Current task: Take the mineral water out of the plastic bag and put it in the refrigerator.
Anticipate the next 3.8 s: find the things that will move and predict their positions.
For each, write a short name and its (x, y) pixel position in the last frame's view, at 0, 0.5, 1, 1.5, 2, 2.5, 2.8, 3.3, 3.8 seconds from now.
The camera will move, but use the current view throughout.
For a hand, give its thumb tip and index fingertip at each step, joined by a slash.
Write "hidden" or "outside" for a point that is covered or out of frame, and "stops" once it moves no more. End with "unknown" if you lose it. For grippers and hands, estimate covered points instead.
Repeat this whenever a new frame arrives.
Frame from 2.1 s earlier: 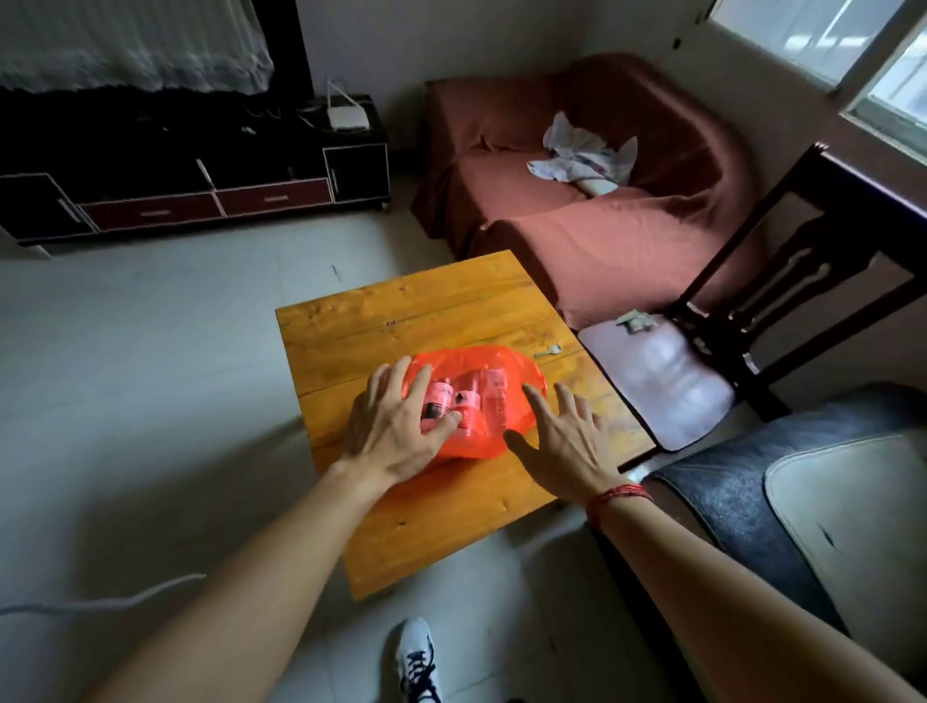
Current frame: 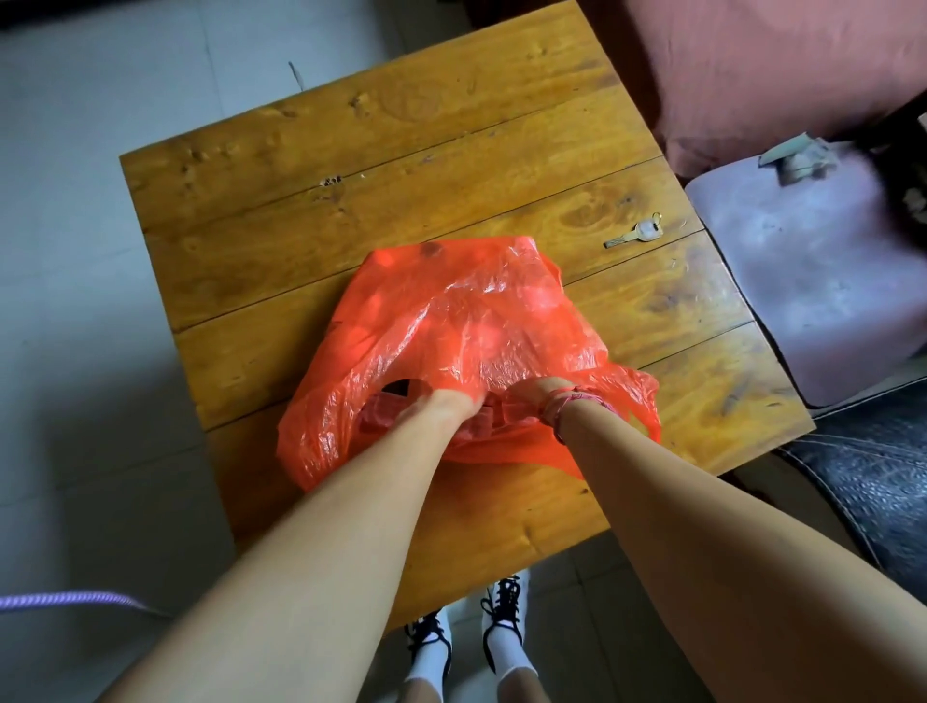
red plastic bag: hidden (455, 346) (434, 384) hidden hidden hidden hidden hidden hidden
red-capped water bottle with blue and red label: hidden (466, 399) (452, 413) (372, 460) hidden hidden hidden hidden hidden
white-capped water bottle with red and white label: hidden hidden (524, 419) (531, 516) hidden hidden hidden hidden hidden

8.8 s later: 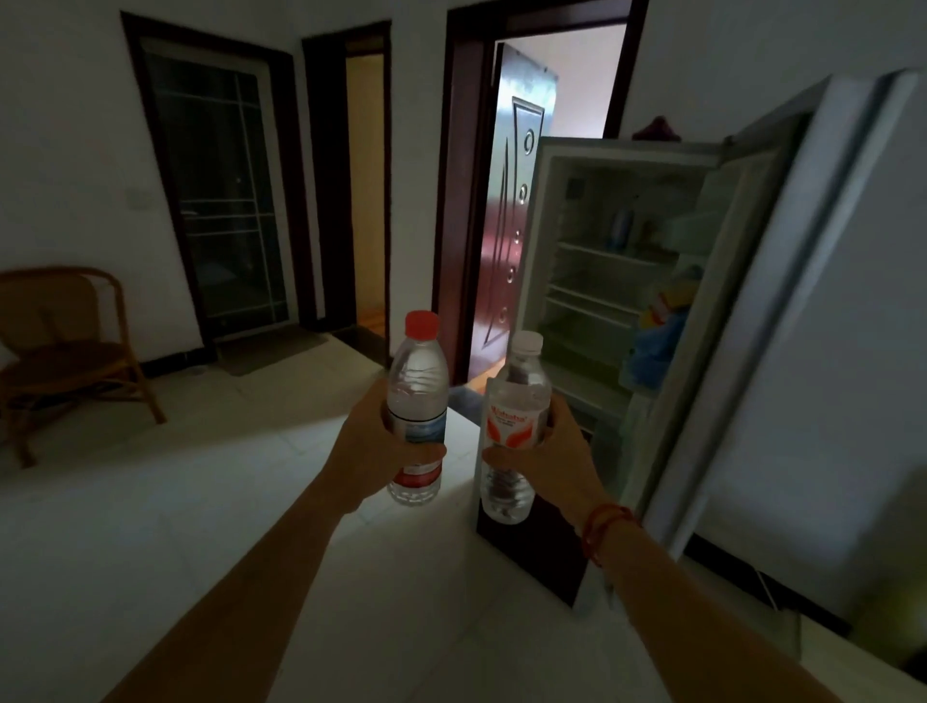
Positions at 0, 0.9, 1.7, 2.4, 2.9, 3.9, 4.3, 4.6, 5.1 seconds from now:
red-capped water bottle with blue and red label: (417, 409) (413, 281) (502, 270) (564, 281) (584, 304) (611, 376) (605, 397) (607, 405) (612, 422)
white-capped water bottle with red and white label: (516, 428) (466, 298) (540, 294) (588, 320) (595, 344) (613, 421) (608, 444) (609, 451) (612, 464)
left hand: (443, 438)/(422, 389) (422, 294)/(418, 273) (508, 294)/(517, 278) (571, 315)/(592, 304) (588, 343)/(616, 328) (600, 411)/(634, 402) (590, 432)/(630, 423) (593, 439)/(632, 433) (591, 452)/(631, 450)
right hand: (482, 451)/(519, 396) (443, 301)/(470, 281) (523, 297)/(549, 284) (575, 323)/(605, 321) (583, 351)/(614, 350) (599, 420)/(634, 431) (595, 440)/(630, 457) (595, 446)/(631, 464) (596, 457)/(631, 477)

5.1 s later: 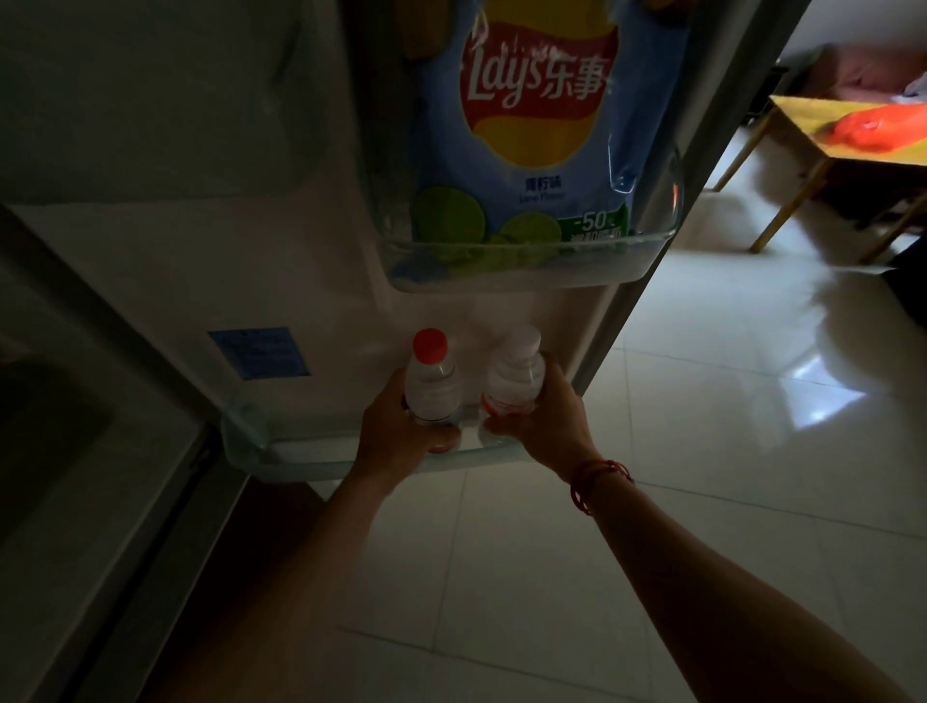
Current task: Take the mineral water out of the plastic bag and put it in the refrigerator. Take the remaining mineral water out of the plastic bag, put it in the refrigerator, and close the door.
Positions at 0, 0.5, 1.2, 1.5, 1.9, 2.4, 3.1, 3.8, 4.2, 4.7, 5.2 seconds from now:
red-capped water bottle with blue and red label: (435, 391) (439, 386) (439, 391) (441, 390) (438, 398) (449, 473) (449, 473) (449, 473) (449, 473) hidden hidden
left hand: (461, 437)/(437, 373) (464, 433)/(438, 366) (467, 440)/(438, 376) (467, 438)/(437, 377) (468, 446)/(429, 381) (427, 420)/(357, 331) (499, 442)/(394, 302) outside/(785, 284) outside outside outside
right hand: (484, 422)/(516, 362) (487, 426)/(521, 366) (491, 424)/(520, 372) (491, 428)/(521, 373) (501, 433)/(536, 360) (525, 410)/(582, 304) (642, 437)/(712, 269) outside outside outside outside

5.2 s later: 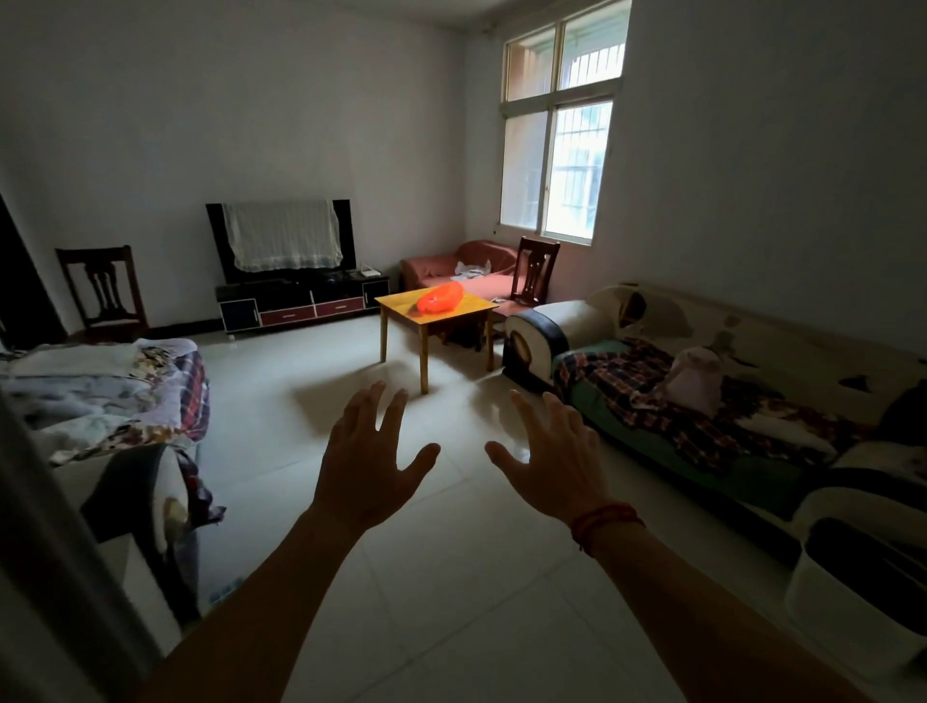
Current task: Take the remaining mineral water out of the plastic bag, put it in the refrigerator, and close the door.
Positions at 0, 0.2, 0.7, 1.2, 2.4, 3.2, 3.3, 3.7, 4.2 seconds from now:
left hand: (435, 445)/(400, 396) (435, 391)/(407, 356) (451, 323)/(433, 304) (475, 283)/(459, 272) (459, 253)/(449, 247) (444, 250)/(435, 246) (442, 248)/(433, 246) (437, 251)/(429, 251) (435, 263)/(426, 264)
right hand: (491, 444)/(517, 391) (478, 397)/(501, 357) (486, 322)/(501, 299) (500, 284)/(509, 269) (475, 257)/(480, 249) (457, 256)/(460, 250) (454, 256)/(457, 250) (447, 260)/(451, 255) (445, 270)/(447, 268)

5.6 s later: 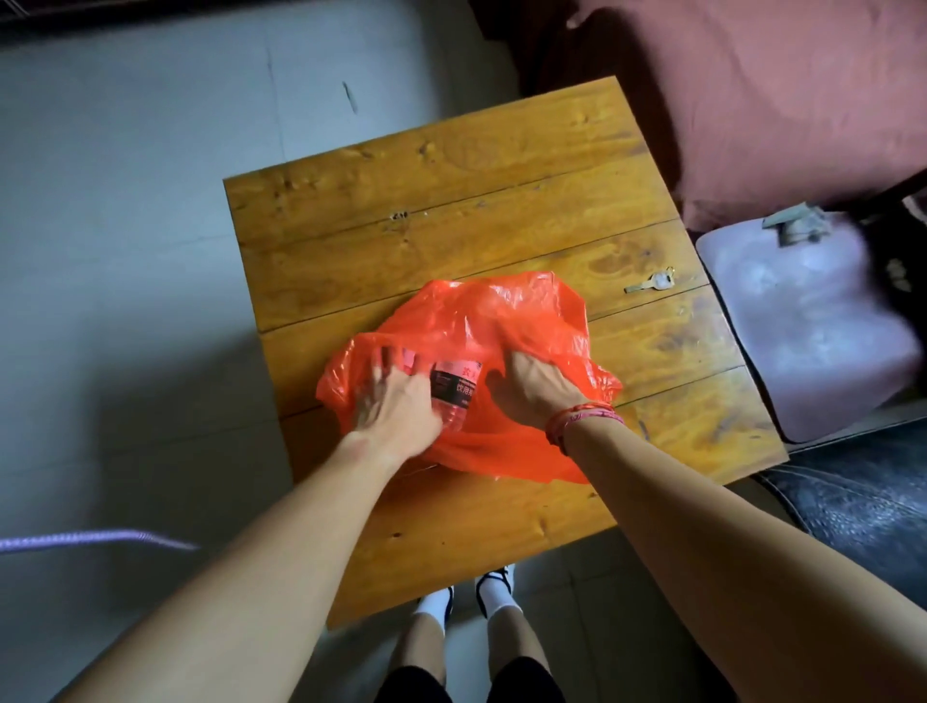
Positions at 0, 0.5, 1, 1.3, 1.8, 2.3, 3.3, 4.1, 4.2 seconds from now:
red plastic bag: (478, 365) (477, 369) (480, 371) (459, 393) (455, 434) (461, 413) (461, 413) hidden hidden
red-capped Nongfu Spring water bottle: hidden hidden (408, 415) (417, 428) (433, 453) (433, 508) hidden hidden hidden
green-capped water bottle with green label: (453, 388) (448, 393) (451, 396) (471, 413) (495, 441) (501, 495) hidden hidden hidden
left hand: (436, 403)/(420, 354) (418, 380)/(419, 389) (415, 375)/(391, 382) (415, 399)/(413, 403) (432, 415)/(433, 421) (463, 476)/(421, 467) unknown
right hand: (500, 384)/(490, 336) (450, 379)/(460, 399) (450, 364)/(445, 380) (481, 396)/(471, 411) (491, 394)/(482, 418) (481, 460)/(496, 481) unknown

